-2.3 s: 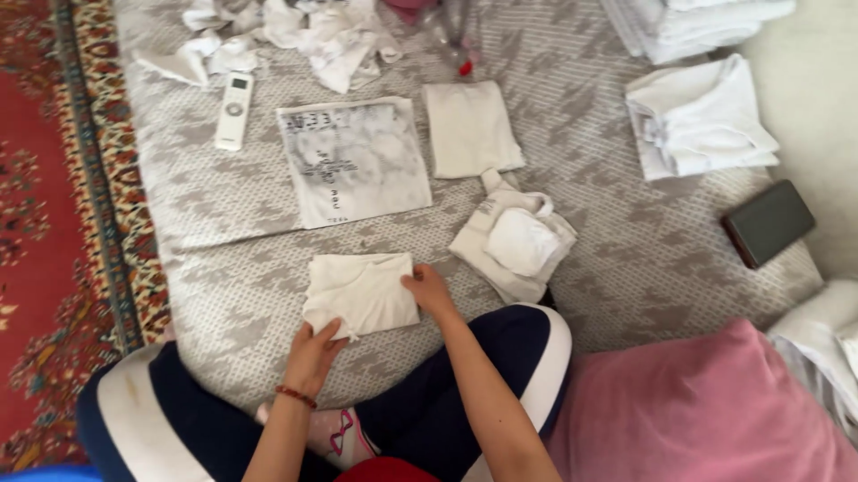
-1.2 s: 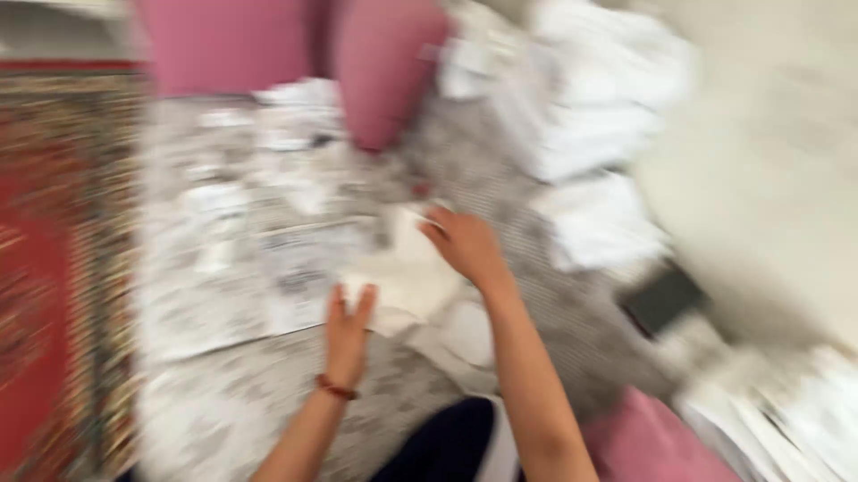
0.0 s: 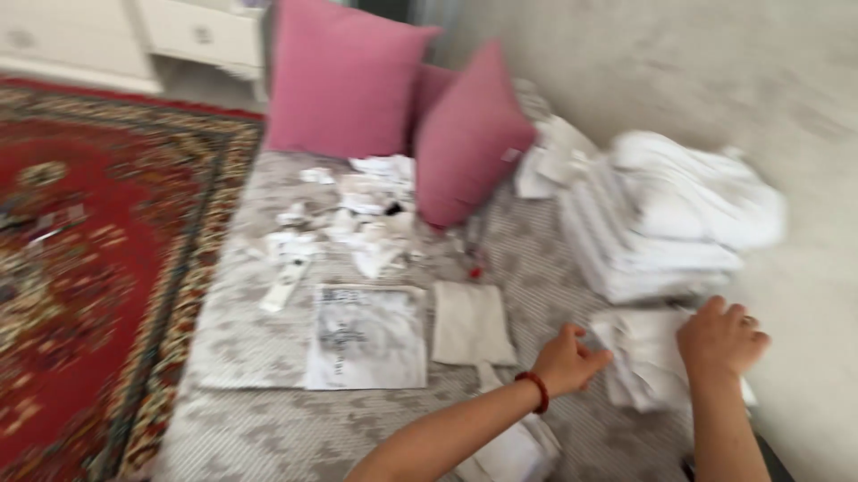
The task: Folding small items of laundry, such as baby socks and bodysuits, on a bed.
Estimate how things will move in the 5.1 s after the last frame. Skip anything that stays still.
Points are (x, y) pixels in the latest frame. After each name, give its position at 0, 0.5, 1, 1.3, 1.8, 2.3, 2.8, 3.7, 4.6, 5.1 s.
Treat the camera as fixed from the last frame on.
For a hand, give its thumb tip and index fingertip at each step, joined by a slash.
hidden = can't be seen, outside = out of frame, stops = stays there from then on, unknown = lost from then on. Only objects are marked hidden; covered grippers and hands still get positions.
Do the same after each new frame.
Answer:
crumpled cream baby bodysuit: (382, 248) (382, 248) (382, 248) (382, 248) (401, 229) (389, 206) (389, 206) (472, 219) (431, 249) (431, 249)
crumpled white underwear: (385, 170) (385, 170) (385, 170) (385, 170) (385, 170) (385, 170) (385, 170) (385, 170) (394, 164) (381, 203)
small black sock: hidden (397, 191) (397, 191) (397, 191) (397, 191) (397, 191) (397, 191) (397, 191) (400, 206) (401, 216)
left hand: (610, 354)/(580, 334) (338, 327)/(324, 318) (324, 376)/(276, 336) (325, 369)/(272, 327) (327, 376)/(272, 323) (328, 380)/(273, 330) (328, 376)/(274, 336) (328, 371)/(276, 321) unknown
right hand: (687, 314)/(714, 313) (398, 303)/(407, 282) (373, 267)/(373, 263) (364, 227)/(368, 213) (374, 221)/(383, 213) (359, 240)/(364, 229) (342, 260)/(344, 243) (494, 228)/(500, 226) (361, 176)/(393, 160) (376, 212)/(385, 202)

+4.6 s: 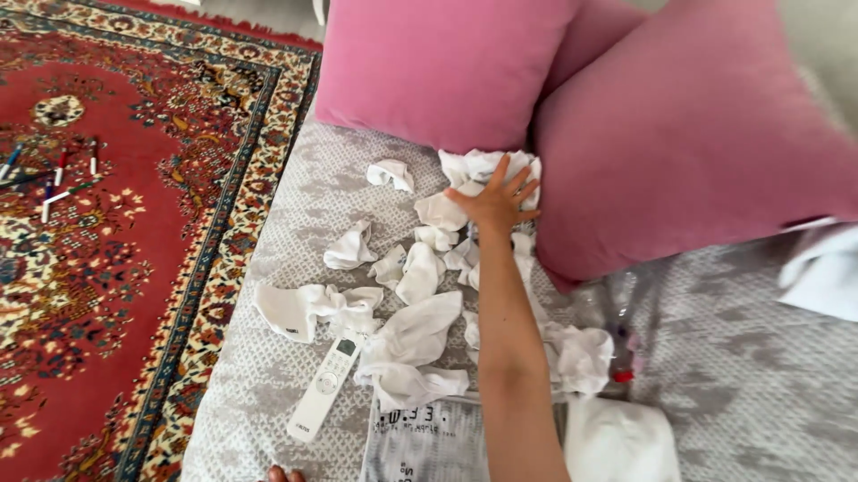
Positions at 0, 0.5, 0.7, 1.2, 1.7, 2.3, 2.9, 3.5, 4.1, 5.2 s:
white ankle sock with grey logo: (291, 309) (291, 309) (291, 309) (291, 309) (275, 270) outside stops
crumpled white underwear: (488, 171) (466, 242) (435, 294) (431, 309) (431, 309) (431, 309) (460, 306) (592, 345) outside outside
small black sock: (505, 280) (506, 303) (480, 355) (460, 366) stops
right hand: (435, 192)/(485, 161) (456, 257)/(471, 238) (427, 322)/(439, 296) (270, 330)/(290, 264) (290, 287)/(295, 268) (402, 463)/(415, 432) (486, 363)/(517, 319) (645, 396)/(620, 383) outside outside

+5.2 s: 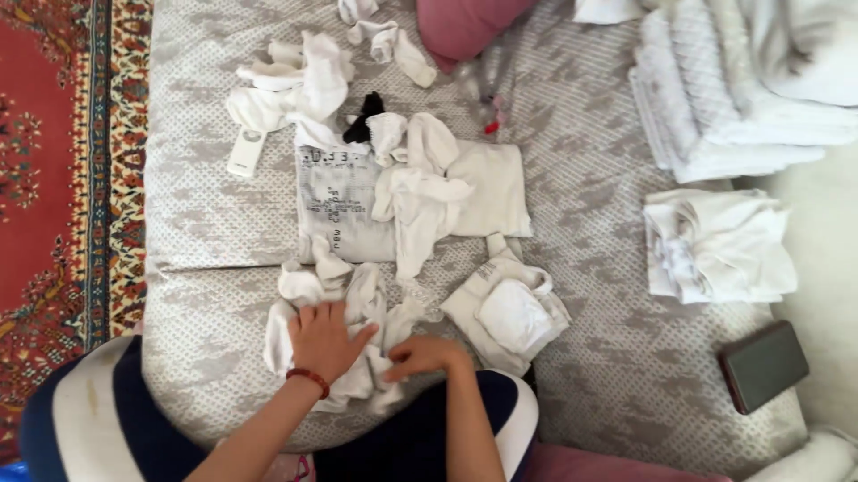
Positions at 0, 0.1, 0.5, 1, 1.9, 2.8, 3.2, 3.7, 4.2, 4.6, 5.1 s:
white ankle sock with grey logo: (282, 335) (282, 335) (282, 335) (282, 335) (282, 335) (282, 335) (282, 335) (282, 335) (337, 401) (284, 428) (329, 412)
crumpled cream baby bodysuit: (421, 198) (421, 198) (421, 198) (415, 154) hidden (509, 118) stops
crumpled white underwear: (351, 368) (341, 371) (359, 348) (413, 222) hidden (428, 41) (496, 66) stops
small white baby sock: hidden hidden hidden hidden hidden hidden hidden hidden (302, 353) (330, 331) (358, 319)
left hand: (365, 322)/(343, 306) (364, 333)/(339, 320) (384, 305)/(367, 299) (426, 184)/(412, 173) unknown
right hand: (390, 383)/(406, 373) (385, 364)/(394, 362) (395, 324)/(398, 320) (391, 316)/(398, 310) (395, 303)/(400, 307) (396, 305)/(401, 306) (398, 308)/(402, 310) (403, 305)/(405, 302) (366, 373)/(366, 370) (319, 350)/(308, 335) (383, 337)/(357, 330)

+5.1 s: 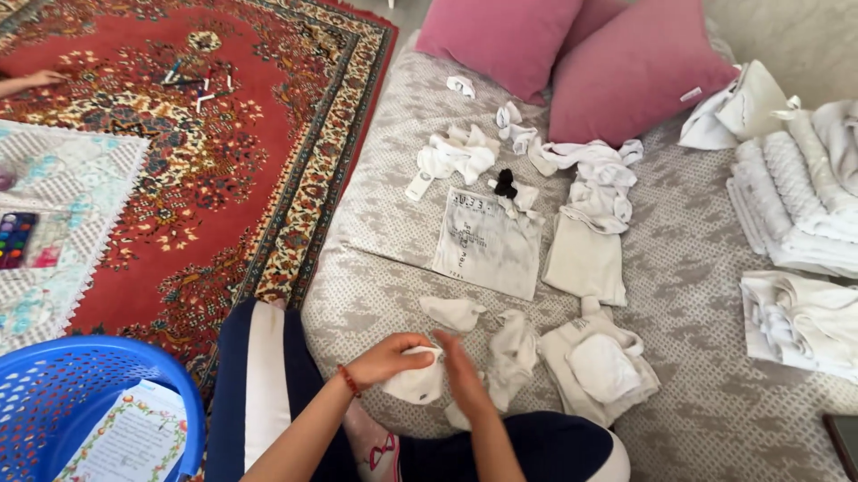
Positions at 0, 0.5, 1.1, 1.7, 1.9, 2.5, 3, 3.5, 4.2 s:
white ankle sock with grey logo: (416, 378) (423, 368) (415, 342) (404, 342) (404, 334) (413, 346) (410, 343) (419, 349) (419, 351)
left hand: (428, 358)/(432, 360) (405, 345)/(408, 354) (385, 327)/(383, 317) (363, 319)/(359, 313) (359, 319)/(355, 319) (358, 321)/(357, 322) (363, 320)/(357, 323) (367, 318)/(361, 321) (359, 338)/(362, 336)
right hand: (464, 342)/(441, 336) (460, 353)/(458, 345) (448, 345)/(454, 339) (440, 356)/(451, 339) (411, 358)/(415, 344) (370, 334)/(374, 329) (369, 346)/(367, 339) (374, 337)/(371, 326) (372, 342)/(373, 335)

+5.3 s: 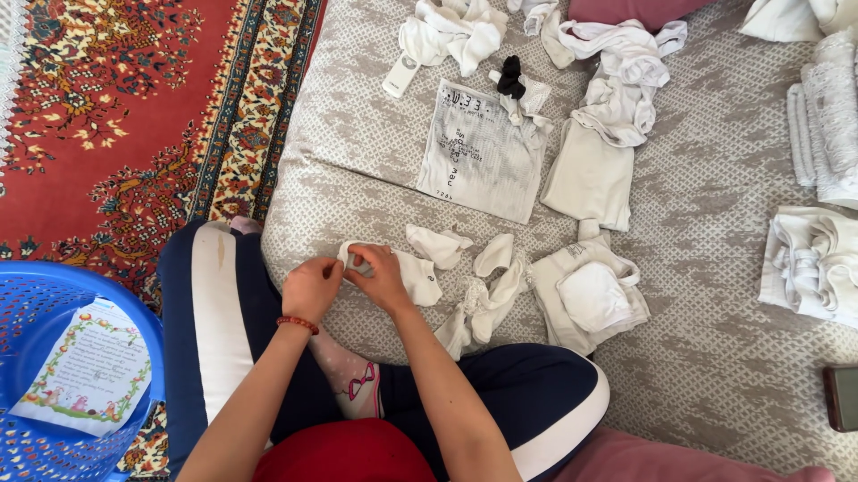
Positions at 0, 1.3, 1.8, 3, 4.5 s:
white ankle sock with grey logo: (405, 274) (409, 272) (408, 270) (398, 274) (372, 236)
left hand: (340, 262)/(336, 266) (343, 249)/(335, 259) (340, 252)/(336, 259) (338, 257)/(335, 240) (350, 245)/(344, 231)
right hand: (345, 274)/(348, 252) (350, 281)/(356, 275) (352, 275)/(357, 268) (338, 311)/(346, 272) (445, 125)/(456, 117)

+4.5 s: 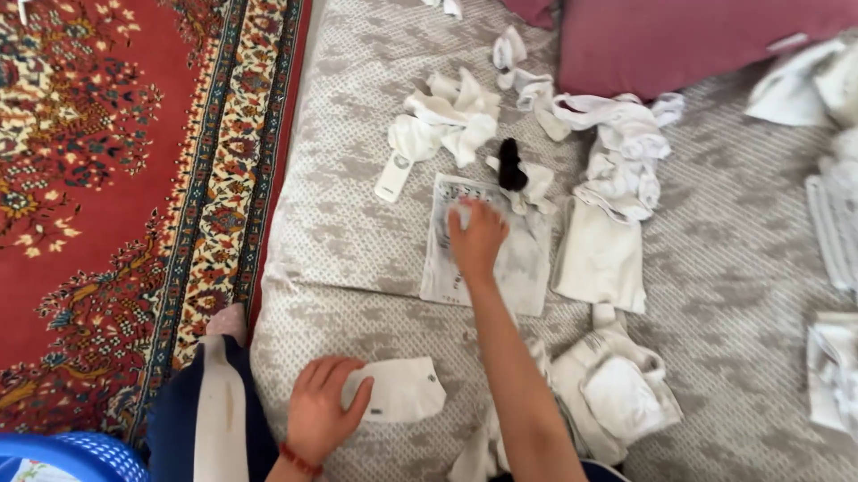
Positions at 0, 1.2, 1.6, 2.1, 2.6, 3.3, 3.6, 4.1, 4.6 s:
white ankle sock with grey logo: (395, 390) (413, 471) (413, 471) (413, 471) (413, 471) (413, 471) (413, 471) (401, 478) outside
white ankle sock with grey logo: (468, 135) (424, 431) (430, 413) (428, 423) (413, 458) (385, 400) (379, 402) (384, 401) (401, 404)
left hand: (365, 381)/(357, 364) (405, 421)/(409, 416) (392, 409)/(400, 398) (381, 413)/(382, 400) (343, 444)/(343, 436) (340, 390)/(340, 380) (327, 395)/(330, 382) (329, 385)/(334, 377) (340, 389)/(341, 380)
right hand: (454, 214)/(465, 204) (458, 446)/(451, 418) (485, 390)/(468, 376) (480, 402)/(462, 390) (443, 443)/(444, 424) (416, 388)/(422, 380) (414, 390)/(421, 376) (414, 398)/(420, 377) (441, 395)/(433, 377)

